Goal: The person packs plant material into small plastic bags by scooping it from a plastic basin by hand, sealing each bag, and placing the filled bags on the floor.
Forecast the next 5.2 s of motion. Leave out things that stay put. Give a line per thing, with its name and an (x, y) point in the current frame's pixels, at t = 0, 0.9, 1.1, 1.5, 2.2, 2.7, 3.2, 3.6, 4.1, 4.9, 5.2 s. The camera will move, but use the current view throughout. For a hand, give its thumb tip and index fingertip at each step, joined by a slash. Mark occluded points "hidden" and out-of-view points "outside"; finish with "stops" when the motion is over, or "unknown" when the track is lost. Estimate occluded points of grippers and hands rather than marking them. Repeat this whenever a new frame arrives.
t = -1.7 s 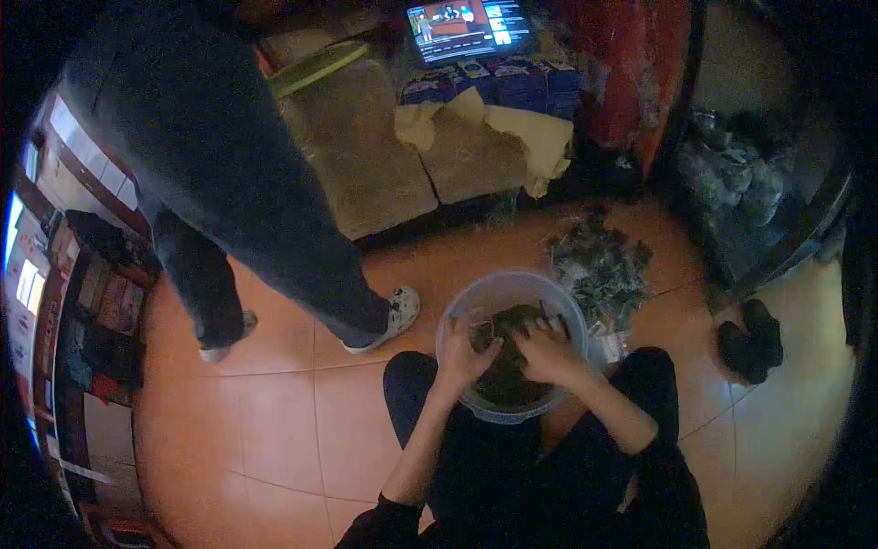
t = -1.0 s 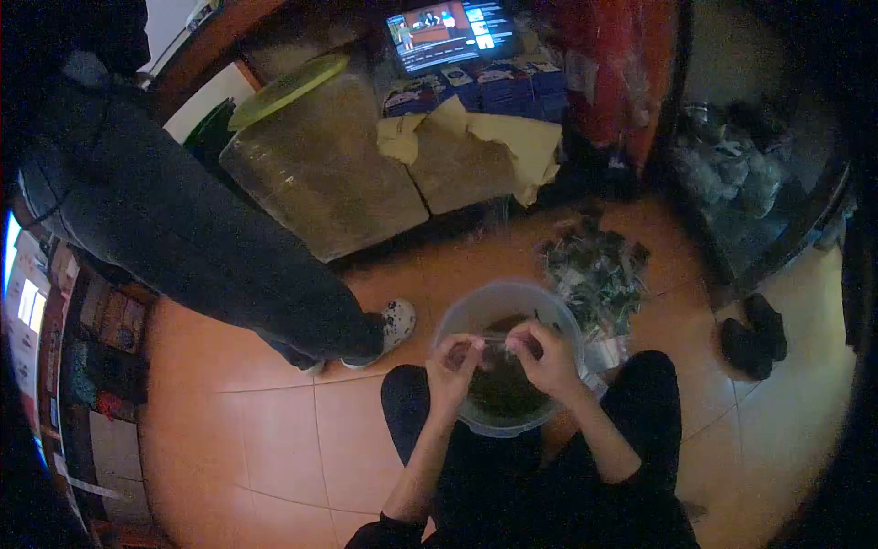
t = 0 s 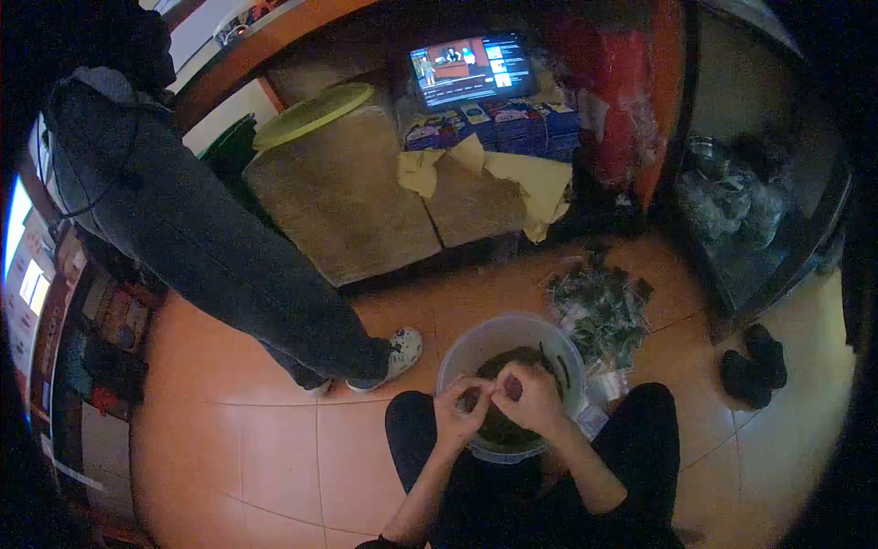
small clear zip bag: (491, 393) (590, 314) hidden hidden hidden hidden hidden hidden hidden hidden hidden
small clear zip bag: hidden hidden hidden hidden (605, 383) (617, 379) (542, 395) (527, 387) (516, 387) (512, 399) (487, 386)
left hand: (490, 387)/(488, 385) (515, 398)/(514, 394) (511, 389)/(511, 397) (507, 387)/(514, 406) (500, 391)/(508, 408) (510, 389)/(513, 384) (530, 386)/(531, 385) (526, 400)/(523, 397) (517, 409)/(504, 398) (523, 411)/(518, 373) (501, 390)/(489, 362)
right hand: (494, 393)/(504, 384) (621, 306)/(619, 302) (633, 333)/(638, 331) (615, 381)/(626, 371) (619, 378)/(631, 367) (628, 365)/(637, 362) (549, 403)/(554, 395) (525, 405)/(535, 400) (536, 392)/(546, 386) (526, 390)/(529, 382) (520, 375)/(522, 365)

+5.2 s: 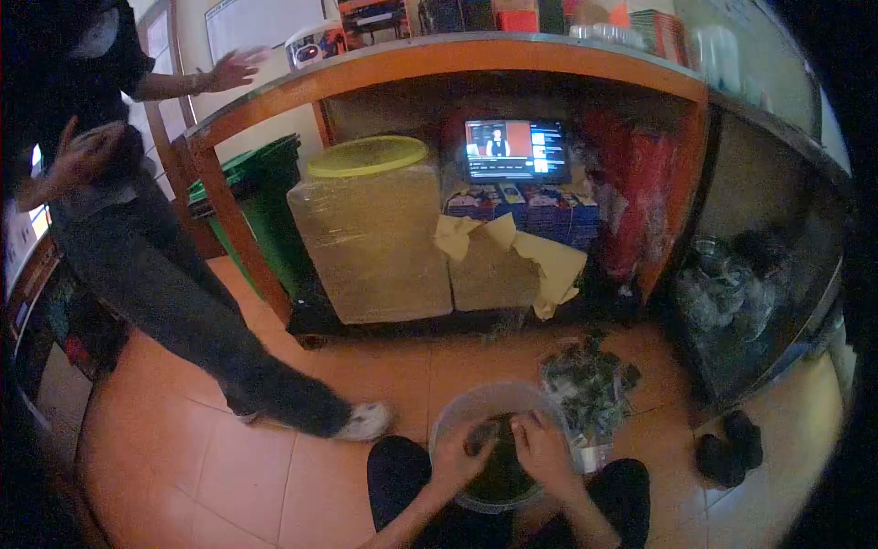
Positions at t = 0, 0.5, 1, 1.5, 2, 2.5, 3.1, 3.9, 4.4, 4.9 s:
small clear zip bag: (481, 438) (450, 409) (429, 403) (437, 406) (434, 414) (482, 425) (474, 426) (493, 429) (494, 437) (491, 448)
dark spoon: (533, 421) (530, 423) (490, 424) (503, 433) (513, 424) (514, 407) (531, 419) hidden hidden (532, 417)
left hand: (494, 443)/(488, 417) (471, 405)/(454, 396) (440, 401)/(435, 407) (451, 406)/(442, 406) (456, 410)/(431, 386) (492, 431)/(483, 398) (485, 425)/(474, 400) (483, 429)/(480, 427) (487, 433)/(485, 430) (488, 445)/(487, 442)
right hand: (513, 432)/(516, 424) (520, 460)/(521, 454) (496, 422)/(491, 414) (508, 431)/(505, 428) (518, 420)/(517, 419) (545, 402)/(545, 401) (506, 442)/(511, 437) (505, 428)/(513, 424) (504, 435)/(511, 430) (495, 448)/(503, 441)

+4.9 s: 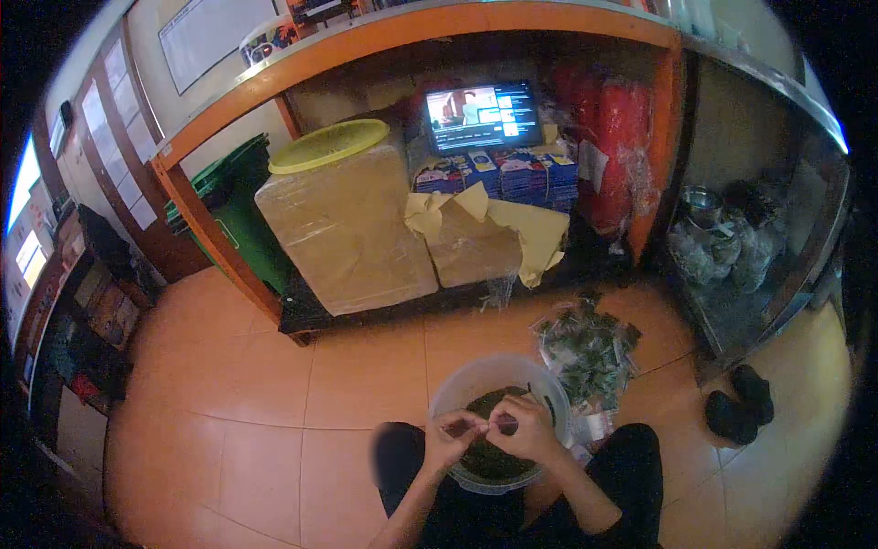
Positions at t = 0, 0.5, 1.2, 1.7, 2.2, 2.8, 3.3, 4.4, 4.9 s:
small clear zip bag: hidden hidden (585, 418) (593, 394) (512, 429) (542, 412) (514, 424) (489, 424) (441, 381)
left hand: (485, 426)/(483, 423) (479, 414)/(477, 414) (473, 409)/(474, 424) (484, 411)/(485, 403) (515, 419)/(513, 416) (491, 433)/(484, 435) (514, 437)/(508, 438) (499, 427)/(492, 401) (455, 380)/(441, 366)
right hand: (490, 429)/(498, 421) (518, 413)/(525, 411) (588, 416)/(598, 413) (597, 402)/(598, 398) (516, 441)/(521, 438) (541, 418)/(550, 419) (521, 435)/(530, 431) (507, 416)/(513, 413) (520, 434)/(519, 430)

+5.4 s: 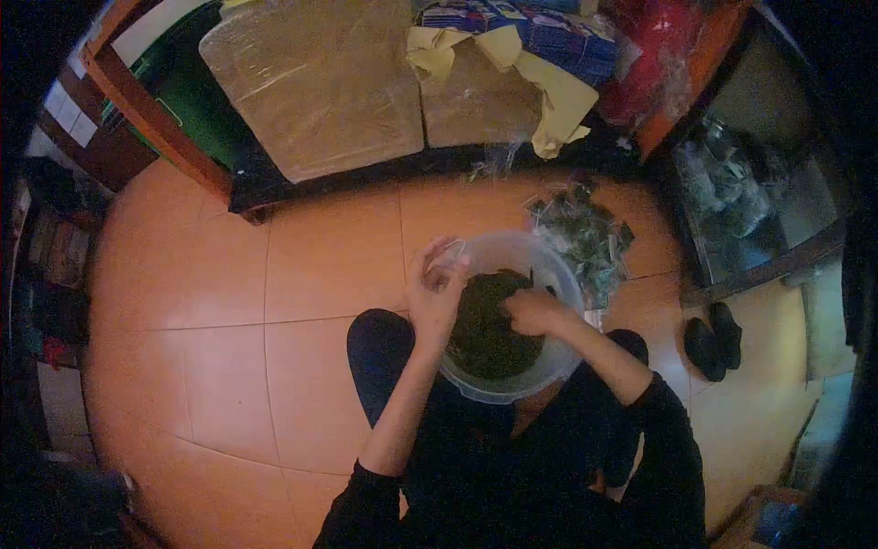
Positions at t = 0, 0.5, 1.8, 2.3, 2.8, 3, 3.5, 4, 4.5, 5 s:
small clear zip bag: (443, 264) (452, 284) (493, 297) (502, 303) (502, 308) (503, 308) (507, 319) (492, 305) (575, 262) hidden
dark spoon: (505, 314) (536, 295) (532, 278) stops
left hand: (463, 261)/(443, 241) (467, 292)/(448, 259) (509, 311)/(490, 278) (479, 293)/(472, 290) (487, 302)/(480, 302) (491, 305)/(487, 303) (500, 312)/(495, 307) (477, 297)/(471, 297) (455, 276)/(466, 294) (458, 275)/(473, 298)
right hand: (520, 321)/(514, 315) (544, 289)/(539, 289) (505, 316)/(506, 284) (531, 302)/(531, 299) (524, 305)/(528, 303) (522, 311)/(528, 308) (513, 317)/(519, 312) (513, 312)/(523, 308) (595, 270)/(595, 267) (587, 319)/(598, 315)

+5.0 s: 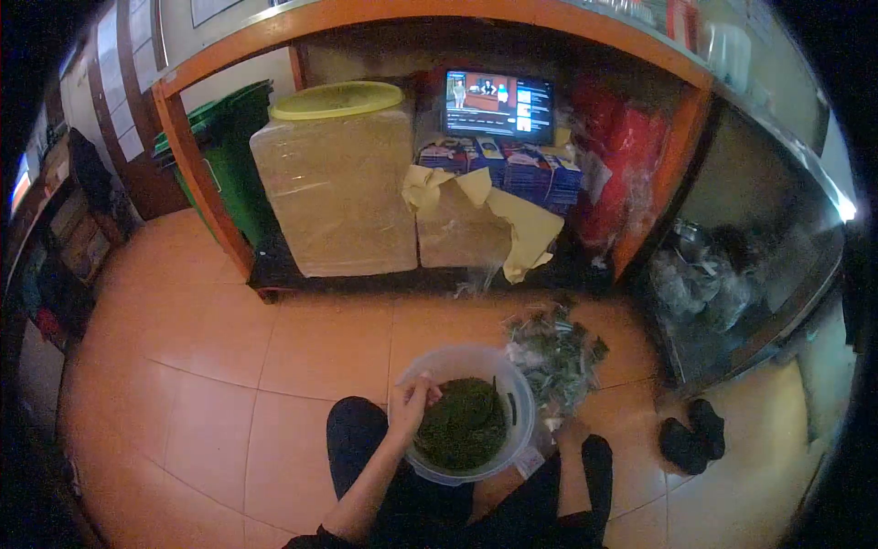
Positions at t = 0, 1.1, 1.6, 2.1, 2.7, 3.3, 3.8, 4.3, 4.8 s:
small clear zip bag: hidden (556, 429) (500, 421) (495, 423) (487, 416) (459, 405) (413, 380) (401, 380) (405, 382)
dark spoon: (495, 387) (495, 387) (495, 387) (495, 387) (495, 387) (495, 390) (494, 393) (481, 389) (474, 401)
left hand: (424, 374)/(436, 395) (436, 381)/(443, 388) (497, 412)/(495, 408) (497, 438)/(491, 432) (486, 444)/(484, 400) (466, 415)/(456, 387) (428, 385)/(411, 365) (416, 378)/(405, 366) (423, 380)/(408, 364)
right hand: (557, 426)/(568, 423) (571, 417)/(577, 416) (505, 432)/(508, 427) (500, 435)/(505, 433) (511, 409)/(512, 403) (485, 397)/(488, 393) (487, 425)/(486, 419) (488, 400)/(484, 394) (480, 407)/(477, 404)

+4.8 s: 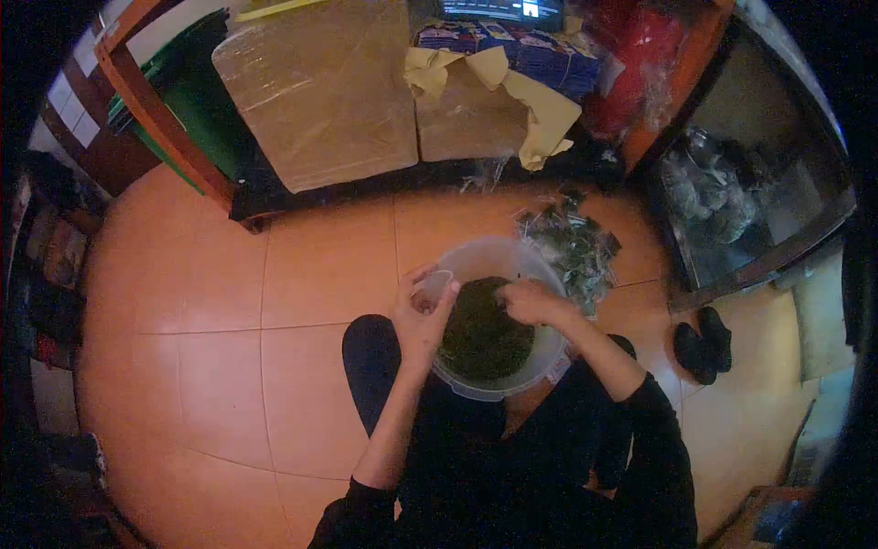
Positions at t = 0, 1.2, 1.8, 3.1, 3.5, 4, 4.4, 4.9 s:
small clear zip bag: (431, 290) (468, 300) (479, 296) (485, 314) (482, 316) (485, 313) (544, 268) hidden
dark spoon: (499, 303) (523, 283) (540, 282) stops
left hand: (452, 285)/(431, 269) (471, 302)/(461, 271) (497, 306)/(473, 262) (470, 305)/(466, 305) (475, 313)/(471, 312) (458, 303)/(456, 306) (453, 293)/(456, 302) (467, 301)/(466, 329)
right hand: (509, 309)/(504, 307) (549, 291)/(545, 285) (498, 328)/(484, 280) (502, 309)/(507, 305) (491, 316)/(498, 308) (509, 317)/(518, 310) (573, 272)/(576, 269) (579, 312)/(596, 309)

